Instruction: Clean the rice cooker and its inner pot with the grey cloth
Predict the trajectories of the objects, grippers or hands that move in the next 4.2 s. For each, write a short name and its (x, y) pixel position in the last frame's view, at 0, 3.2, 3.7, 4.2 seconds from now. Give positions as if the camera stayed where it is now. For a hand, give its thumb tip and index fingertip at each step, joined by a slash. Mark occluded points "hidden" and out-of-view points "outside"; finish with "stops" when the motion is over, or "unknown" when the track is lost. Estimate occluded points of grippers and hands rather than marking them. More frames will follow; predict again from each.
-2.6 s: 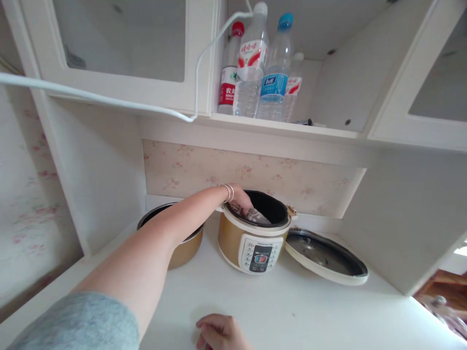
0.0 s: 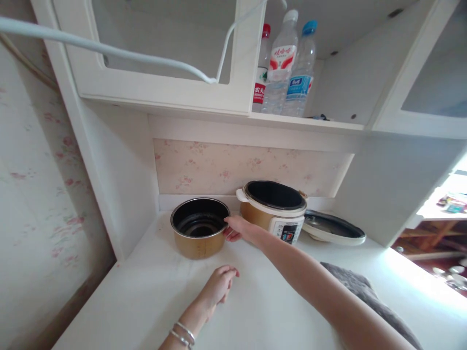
gold inner pot: (200, 227) (276, 194) stops
white and brown cooker lid: (332, 228) hidden hidden (330, 197)

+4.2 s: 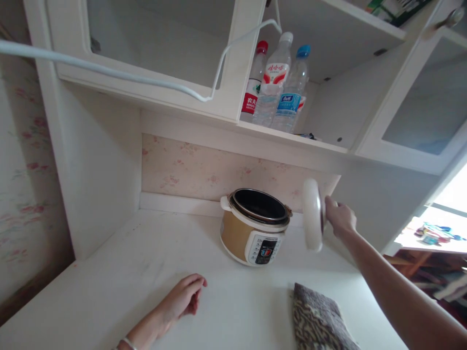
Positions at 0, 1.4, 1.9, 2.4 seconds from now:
left hand: (207, 278)/(207, 285) (206, 260)/(208, 264) (226, 210)/(224, 210) (223, 206)/(220, 207)

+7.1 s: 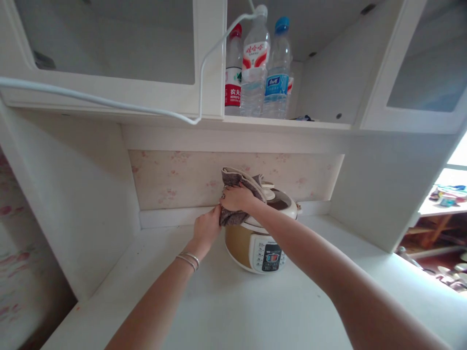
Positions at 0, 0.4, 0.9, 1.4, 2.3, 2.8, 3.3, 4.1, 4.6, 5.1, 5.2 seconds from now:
grey patterned cloth: (239, 194) (240, 201) (240, 212) (265, 224) (260, 217) (238, 186) (240, 193) (244, 207) (251, 188) (286, 200) (286, 200)
left hand: (219, 218)/(221, 212) (221, 215)/(219, 212) (240, 192)/(240, 187) (289, 230)/(285, 209) (267, 206)/(266, 201) (232, 167)/(235, 171) unknown

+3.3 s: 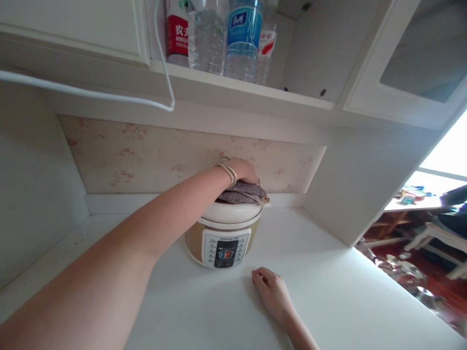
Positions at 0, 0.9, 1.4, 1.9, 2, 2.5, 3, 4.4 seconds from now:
grey patterned cloth: (200, 179) (199, 196) (216, 175) (250, 191) (247, 191) (240, 194) (241, 189) (267, 171)

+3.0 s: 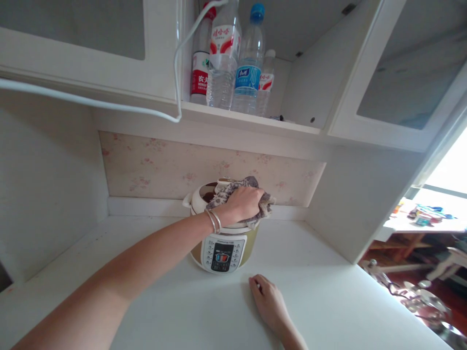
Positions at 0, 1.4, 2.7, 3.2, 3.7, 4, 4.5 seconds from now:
grey patterned cloth: (243, 197) (266, 183) (302, 322) (295, 349) outside (322, 344) (320, 318)
white and brown cooker lid: (212, 196) (212, 196) (212, 196) (212, 196) (212, 196) (212, 196) (248, 201)
gold and white rice cooker: (223, 240) (223, 240) (223, 240) (223, 240) (223, 240) (220, 237) (251, 237)
left hand: (257, 200)/(261, 199) (263, 182)/(272, 175) (300, 328)/(304, 306) outside/(306, 318) (168, 226)/(173, 222) (192, 222)/(195, 206) (231, 225)/(228, 210)

